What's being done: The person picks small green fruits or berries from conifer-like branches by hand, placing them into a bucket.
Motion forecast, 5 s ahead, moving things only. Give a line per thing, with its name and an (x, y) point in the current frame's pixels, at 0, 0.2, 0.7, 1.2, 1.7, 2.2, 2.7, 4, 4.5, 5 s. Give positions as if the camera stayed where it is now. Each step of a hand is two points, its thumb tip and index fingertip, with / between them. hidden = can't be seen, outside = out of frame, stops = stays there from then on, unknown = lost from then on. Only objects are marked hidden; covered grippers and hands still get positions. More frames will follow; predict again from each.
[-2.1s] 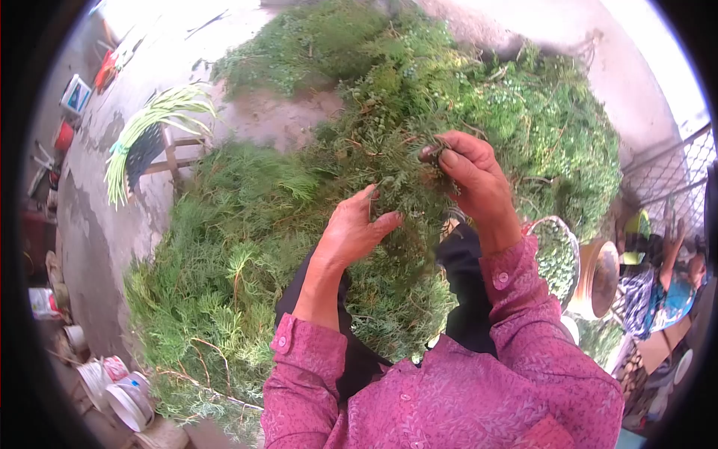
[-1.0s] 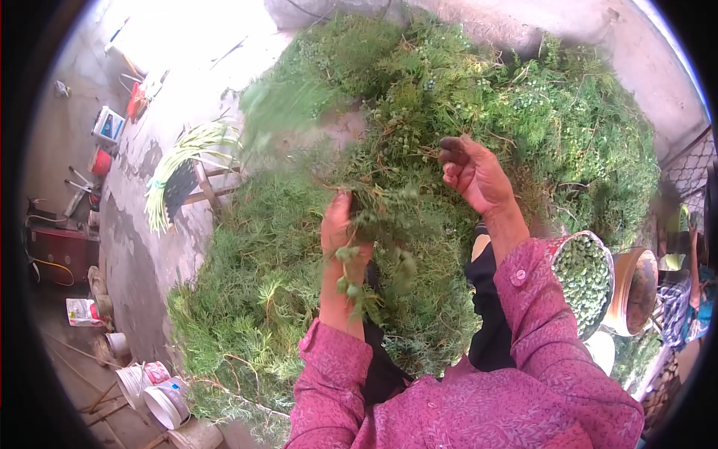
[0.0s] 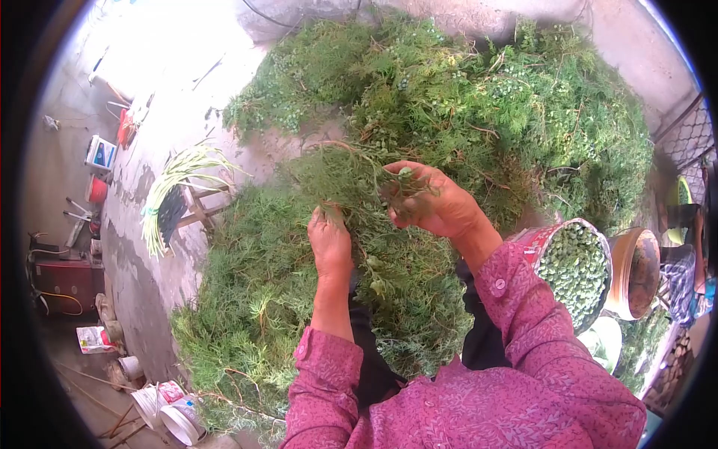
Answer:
leafy green conifer branch: (342, 191) (340, 189) (340, 190) (349, 187) (350, 202) (347, 210) (337, 212) (342, 222) (319, 227) (302, 229)
left hand: (338, 204)/(336, 207) (327, 199)/(334, 210) (324, 202)/(330, 209) (335, 205)/(336, 204) (354, 213)/(354, 197) (375, 222)/(372, 210) (338, 209)/(336, 197) (335, 212)/(348, 207) (316, 210)/(331, 208) (306, 212)/(321, 211)
right hand: (411, 194)/(384, 173) (418, 169)/(390, 151) (385, 203)/(373, 178) (406, 173)/(396, 166) (374, 226)/(373, 210) (376, 240)/(368, 221) (362, 222)/(364, 209) (365, 203)/(367, 207) (380, 212)/(373, 210) (344, 257)/(332, 246)

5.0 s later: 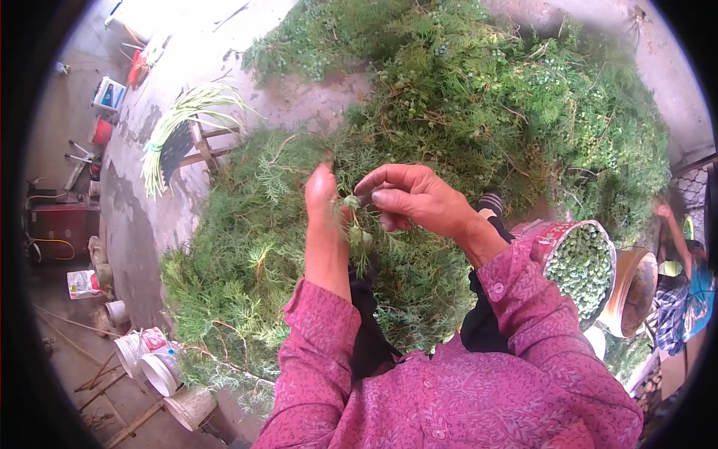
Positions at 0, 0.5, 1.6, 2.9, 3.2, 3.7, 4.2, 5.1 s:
leafy green conifer branch: (323, 174) (322, 169) (300, 168) (292, 176) (301, 178) (316, 180) (323, 182) (330, 176)
handful of small green berries: hidden hidden (389, 213) (394, 219) (442, 160) (408, 180) (377, 200) (387, 196)
left hand: (331, 155)/(347, 157) (328, 150)/(337, 151) (296, 156)/(307, 152) (291, 179)/(292, 170) (275, 173)/(284, 165) (290, 161)/(301, 157) (335, 174)/(321, 161) (294, 137)/(309, 143)
right hand: (376, 207)/(362, 194) (375, 205)/(367, 197) (394, 208)/(378, 210) (395, 218)/(380, 232) (447, 127)/(423, 141) (361, 209)/(365, 182) (354, 210)/(372, 189) (411, 158)/(396, 162)

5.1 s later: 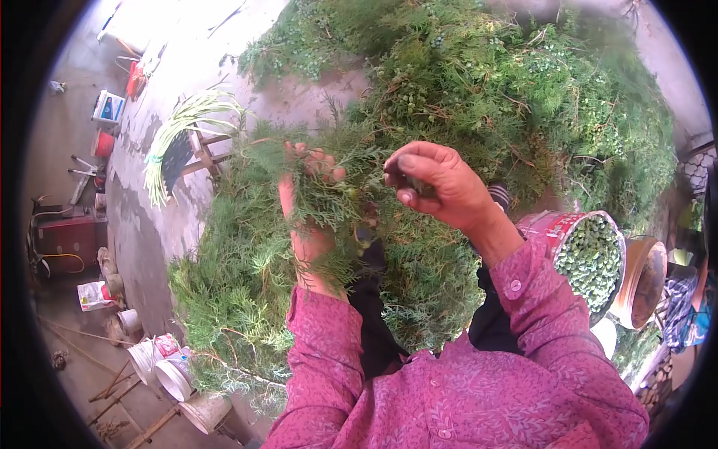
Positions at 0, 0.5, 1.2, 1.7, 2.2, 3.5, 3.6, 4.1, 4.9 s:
leafy green conifer branch: (325, 182) (336, 185) (336, 193) (377, 243) (370, 312) (399, 429) (399, 419) (390, 406) (373, 422)
handful of small green berries: (384, 200) (390, 197) (564, 281) (617, 311) hidden hidden hidden hidden hidden
left hand: (286, 145)/(302, 149) (309, 144)/(329, 151) (310, 147)/(328, 153) (357, 195)/(369, 189) (343, 279)/(359, 271) (327, 441)/(398, 402) (347, 420)/(399, 391) (369, 402)/(386, 392) (372, 426)/(367, 414)
right hand: (405, 160)/(390, 165) (370, 204)/(372, 182) (373, 216)/(367, 221) (627, 299)/(628, 293) (637, 330)/(629, 311) (450, 422)/(450, 420) (443, 423)/(442, 419) (447, 426)/(447, 399) (426, 433)/(423, 421)

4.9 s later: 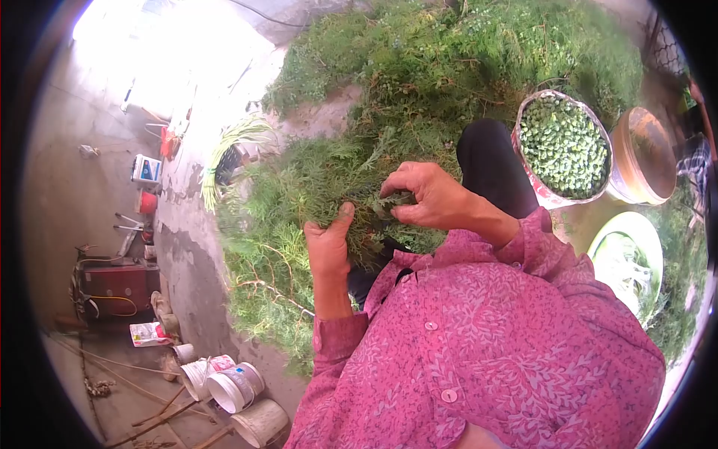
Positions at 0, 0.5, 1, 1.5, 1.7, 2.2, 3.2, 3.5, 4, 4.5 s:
leafy green conifer branch: (350, 204) (346, 215) (342, 223) (349, 230) (331, 224) (343, 219) (346, 218) (348, 215) (344, 219) (354, 221)
left hand: (349, 206)/(344, 195) (317, 205)/(313, 201) (307, 218)/(294, 216) (317, 215)/(321, 207) (292, 217)/(305, 212) (312, 209)/(327, 204) (310, 209)/(322, 205) (313, 205)/(324, 204) (308, 209)/(320, 202) (326, 206)/(339, 199)
right hand: (397, 212)/(387, 194) (410, 193)/(403, 187) (387, 196)/(381, 189) (390, 228)/(389, 227) (412, 196)/(403, 215) (369, 202)/(373, 193) (379, 222)/(381, 215) (396, 223)/(401, 233) (375, 204)/(368, 198) (371, 212)/(367, 201)

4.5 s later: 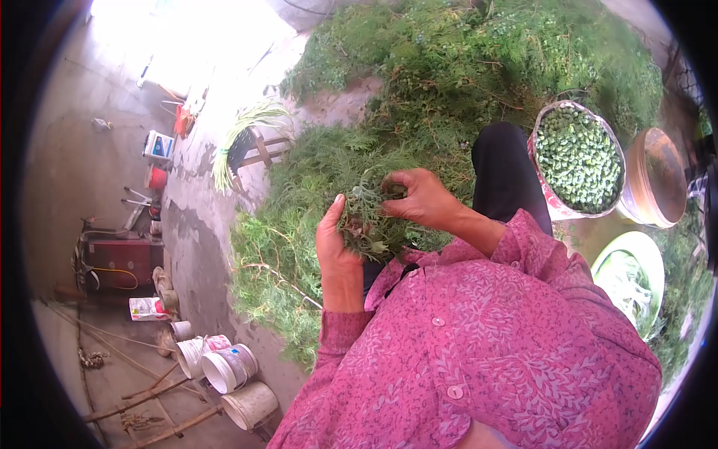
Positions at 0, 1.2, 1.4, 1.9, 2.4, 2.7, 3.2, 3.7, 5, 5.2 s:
leafy green conifer branch: (365, 213) (373, 207) (372, 208) (381, 212) (383, 211) (378, 207) (363, 207) (355, 185) (370, 188) (358, 197)
left hand: (338, 196)/(351, 190) (388, 197)/(391, 194) (387, 199)/(386, 192) (352, 200)/(361, 194) (356, 203)/(367, 195) (350, 199)/(362, 193) (345, 202)/(338, 196) (356, 205)/(346, 194) (344, 189)/(348, 180) (337, 195)/(341, 185)
right hand: (383, 206)/(380, 194) (394, 213)/(395, 204) (394, 212)/(396, 200) (414, 199)/(408, 200) (393, 186)/(394, 174) (389, 196)/(389, 189) (401, 176)/(395, 179) (389, 200)/(397, 195) (536, 125)/(530, 118) (417, 188)/(410, 183)

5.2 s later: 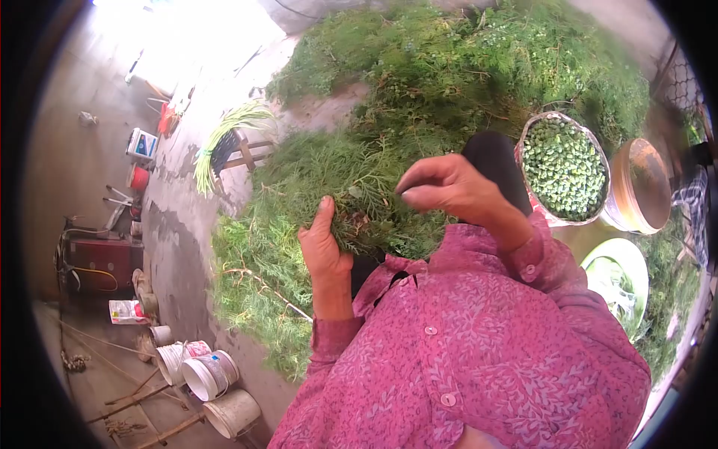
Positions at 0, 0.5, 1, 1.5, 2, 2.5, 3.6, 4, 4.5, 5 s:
leafy green conifer branch: (348, 202) (337, 202) (333, 205) (324, 205) (331, 209) (337, 204) (318, 203) (332, 201) (323, 200) (297, 238)
left hand: (327, 199)/(330, 189) (326, 200)/(322, 190) (301, 194)/(313, 188) (290, 197)/(306, 188) (295, 194)/(308, 186) (324, 197)/(326, 192) (277, 199)/(292, 189) (297, 195)/(316, 187) (285, 206)/(299, 199) (249, 247)/(257, 235)
right hand: (411, 193)/(404, 188) (369, 201)/(378, 203) (359, 225)/(363, 213) (361, 219)/(355, 211) (370, 249)/(370, 253) (356, 192)/(360, 182) (351, 222)/(350, 222) (352, 228)/(351, 211) (366, 215)/(365, 208) (541, 115)/(535, 113)

